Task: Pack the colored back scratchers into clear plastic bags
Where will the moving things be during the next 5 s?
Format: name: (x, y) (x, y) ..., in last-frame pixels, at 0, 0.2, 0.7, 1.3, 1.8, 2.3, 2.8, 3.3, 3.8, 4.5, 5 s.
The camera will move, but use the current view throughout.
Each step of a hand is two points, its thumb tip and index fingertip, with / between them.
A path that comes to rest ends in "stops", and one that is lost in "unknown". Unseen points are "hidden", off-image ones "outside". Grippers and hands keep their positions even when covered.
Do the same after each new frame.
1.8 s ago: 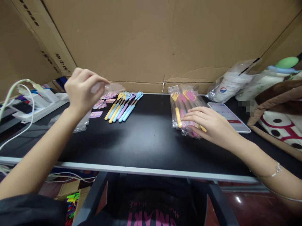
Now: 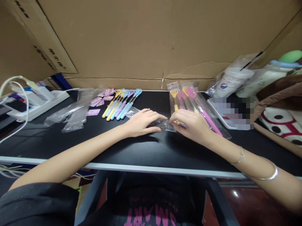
left hand: (163, 130)/(166, 120) (164, 130)/(164, 120) (166, 134)/(163, 123) (163, 126)/(158, 118) (161, 135)/(159, 119) (162, 133)/(161, 120) (163, 135)/(163, 122) (163, 136)/(162, 122) (161, 131)/(161, 120) (156, 120)/(161, 114) (157, 118)/(161, 113)
right hand: (174, 121)/(171, 124) (173, 121)/(171, 124) (171, 122)/(171, 126) (177, 117)/(178, 121) (177, 117)/(178, 118) (171, 122)/(168, 121) (172, 119)/(172, 119) (172, 118)/(173, 117) (173, 115)/(174, 115) (173, 115)/(172, 114) (173, 117)/(171, 115)

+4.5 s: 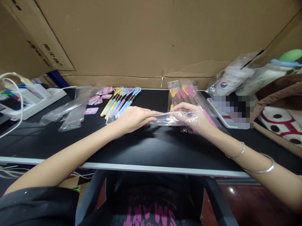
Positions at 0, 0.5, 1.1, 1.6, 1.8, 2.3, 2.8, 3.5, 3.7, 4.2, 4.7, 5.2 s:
clear plastic bag: (153, 119) (154, 117) (156, 120) stops
left hand: (156, 119)/(161, 113) (157, 117)/(161, 112) (160, 122)/(162, 115) (160, 123)/(162, 116) (161, 122)/(162, 116) (161, 119)/(160, 115) (159, 121)/(157, 117) (158, 123)/(157, 116) (157, 123)/(158, 115) (156, 121)/(158, 114) (152, 121)/(156, 115) (153, 119)/(156, 114)
right hand: (173, 114)/(172, 113) (173, 116)/(171, 113) (170, 125)/(167, 118) (170, 124)/(168, 119) (170, 124)/(168, 120) (170, 122)/(170, 117) (171, 122)/(172, 119) (174, 120)/(175, 118) (173, 119)/(176, 118) (174, 120)/(176, 118) (177, 118)/(178, 116) (175, 117)/(176, 116)

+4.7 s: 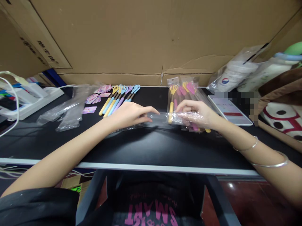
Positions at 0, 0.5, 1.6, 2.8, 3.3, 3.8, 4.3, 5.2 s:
clear plastic bag: (158, 120) (157, 119) (153, 124) (155, 123) (155, 123) (136, 93) (129, 90) (128, 102)
blue back scratcher: (129, 99) (129, 99) (129, 99) (129, 99) (129, 99) (128, 101) (126, 102) (150, 99)
left hand: (152, 120)/(156, 113) (153, 118)/(155, 112) (160, 128)/(170, 117) (160, 127)/(168, 116) (160, 126)/(168, 116) (139, 96)/(145, 86) (134, 92)/(140, 83) (136, 106)/(139, 100)
right hand: (177, 115)/(179, 114) (176, 115)/(176, 114) (170, 125)/(169, 118) (170, 121)/(169, 120) (174, 123)/(169, 118) (170, 106)/(166, 103) (132, 109)/(128, 102) (153, 104)/(148, 103)

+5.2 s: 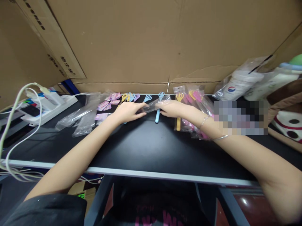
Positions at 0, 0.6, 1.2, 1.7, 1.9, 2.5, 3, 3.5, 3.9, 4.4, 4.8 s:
clear plastic bag: (137, 110) (136, 108) (147, 110) (153, 117) (155, 122) (155, 124) (155, 125) stops
blue back scratcher: (159, 107) (164, 114) (164, 115) (172, 106) (187, 104) (206, 111) (211, 110) (211, 113) (211, 121) (208, 120) (212, 121)
left hand: (145, 113)/(147, 108) (145, 110)/(147, 104) (153, 116)/(156, 106) (157, 122)/(162, 112) (157, 124)/(164, 113) (158, 127)/(165, 116) stops
right hand: (161, 111)/(156, 110) (158, 118)/(162, 117) (163, 119)/(160, 117) (170, 107)/(167, 105) (186, 106)/(181, 102) (197, 111)/(197, 114) (203, 105)/(199, 113) (201, 109)/(197, 115) (199, 114)/(194, 117) (197, 118)/(199, 122) (199, 118)/(200, 122)

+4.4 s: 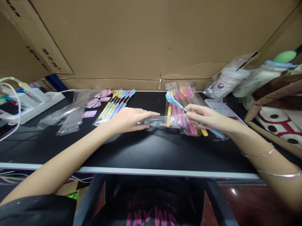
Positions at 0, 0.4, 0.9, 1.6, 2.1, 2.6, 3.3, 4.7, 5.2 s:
clear plastic bag: (142, 121) (143, 121) (140, 118) (141, 121) (140, 121) (138, 121) (140, 122) (138, 122) (135, 120)
blue back scratcher: (193, 115) (196, 116) (201, 125) (199, 124) (196, 121) (193, 120) (187, 120) (183, 123) (181, 122)
left hand: (148, 125)/(157, 115) (147, 124)/(156, 114) (146, 122)/(154, 110) (147, 125)/(156, 113) (146, 124)/(154, 113) (146, 126)/(154, 115) (151, 127)/(158, 114) (156, 129)/(166, 120) (150, 123)/(162, 118)
right hand: (185, 113)/(187, 118) (186, 113)/(189, 117) (191, 126)/(195, 132) (190, 130)/(191, 133) (190, 126)/(183, 123) (186, 125)/(180, 122) (180, 123)/(174, 121) (176, 124)/(175, 123) (178, 125)/(174, 122)

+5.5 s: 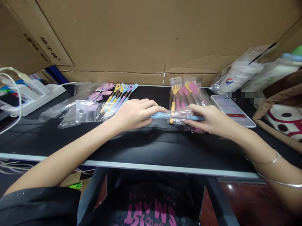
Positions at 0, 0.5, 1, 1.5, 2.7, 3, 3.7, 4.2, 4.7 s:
clear plastic bag: (137, 114) (138, 114) (139, 115) (141, 118) (143, 118) (145, 120) (147, 114) (148, 118) (148, 116)
blue back scratcher: (182, 116) (176, 117) (172, 118) (168, 118) (170, 118) (170, 120) (172, 114) (171, 118) (173, 115)
left hand: (151, 116)/(164, 111) (155, 120)/(162, 113) (158, 123)/(165, 116) (159, 124)/(167, 118) (151, 121)/(162, 111) (155, 128)/(165, 115) (148, 118)/(159, 108) (151, 121)/(161, 114) (147, 117)/(158, 110)
right hand: (185, 121)/(186, 118) (185, 119)/(184, 117) (185, 118)/(183, 116) (185, 118)/(180, 116) (187, 116)/(182, 115) (184, 118)/(181, 117) (187, 114)/(188, 113) (184, 118)/(184, 116) (187, 118)/(187, 113)

